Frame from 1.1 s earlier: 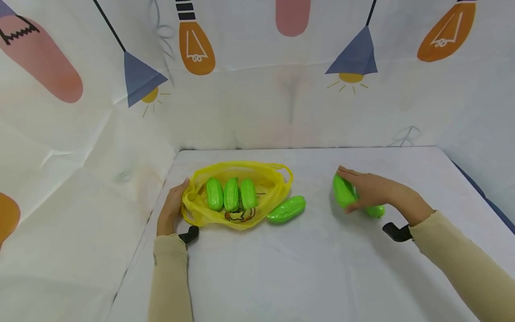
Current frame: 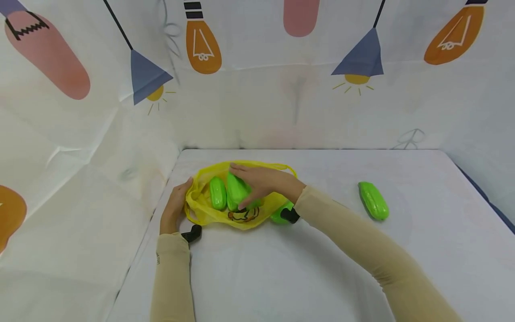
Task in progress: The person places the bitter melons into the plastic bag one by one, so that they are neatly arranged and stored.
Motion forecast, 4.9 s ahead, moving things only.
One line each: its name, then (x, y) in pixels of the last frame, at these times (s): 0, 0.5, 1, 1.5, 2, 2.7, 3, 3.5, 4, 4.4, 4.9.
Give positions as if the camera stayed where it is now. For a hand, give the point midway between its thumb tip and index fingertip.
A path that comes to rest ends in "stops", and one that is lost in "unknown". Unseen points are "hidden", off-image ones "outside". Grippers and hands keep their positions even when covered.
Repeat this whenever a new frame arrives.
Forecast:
green bitter melon: (250, 187) (232, 190) (229, 193) (235, 190) (242, 192) (241, 192) (241, 193) (240, 192) (241, 191) stops

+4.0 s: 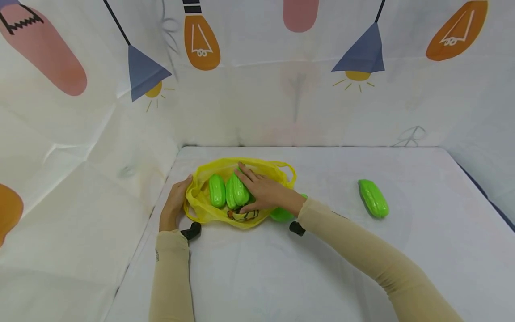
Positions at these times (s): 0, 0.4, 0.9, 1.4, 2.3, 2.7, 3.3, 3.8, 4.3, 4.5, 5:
green bitter melon: (283, 214) (283, 214) (283, 214) (283, 214) (286, 208) (288, 211) (295, 217) (299, 218) (303, 217) stops
right hand: (237, 192) (243, 191) (283, 190) (323, 202) (292, 207) (284, 210) (289, 218) (294, 219) (297, 219) (302, 219) (304, 219)

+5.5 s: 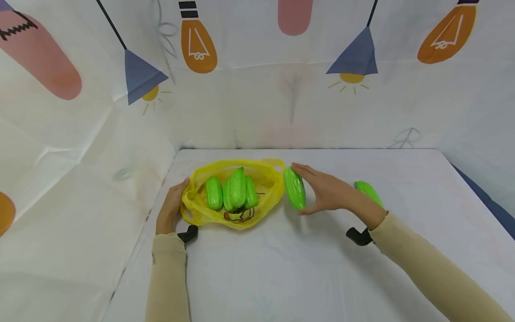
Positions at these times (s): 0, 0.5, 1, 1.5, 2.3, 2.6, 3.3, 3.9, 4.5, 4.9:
green bitter melon: (295, 188) (248, 186) (252, 186) (249, 190) (250, 191) (251, 192) (256, 191) stops
right hand: (296, 191) (247, 186) (249, 188) (248, 193) (249, 194) (249, 194) (252, 194) (257, 192) (336, 187) (370, 204)

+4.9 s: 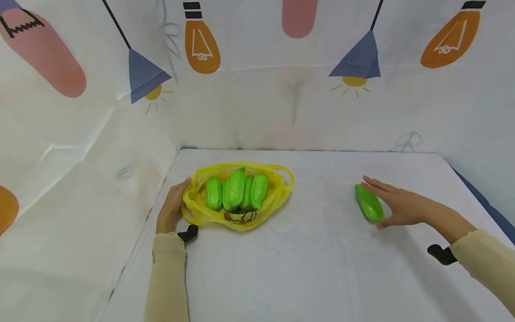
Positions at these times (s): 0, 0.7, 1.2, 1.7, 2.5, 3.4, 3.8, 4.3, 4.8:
green bitter melon: (369, 203) (373, 202) (375, 201) (373, 201) (373, 201) (334, 179) (282, 180) (251, 190) (249, 190)
right hand: (371, 207) (374, 207) (376, 207) (376, 208) (375, 207) (337, 184) (285, 185) (251, 194) (249, 195)

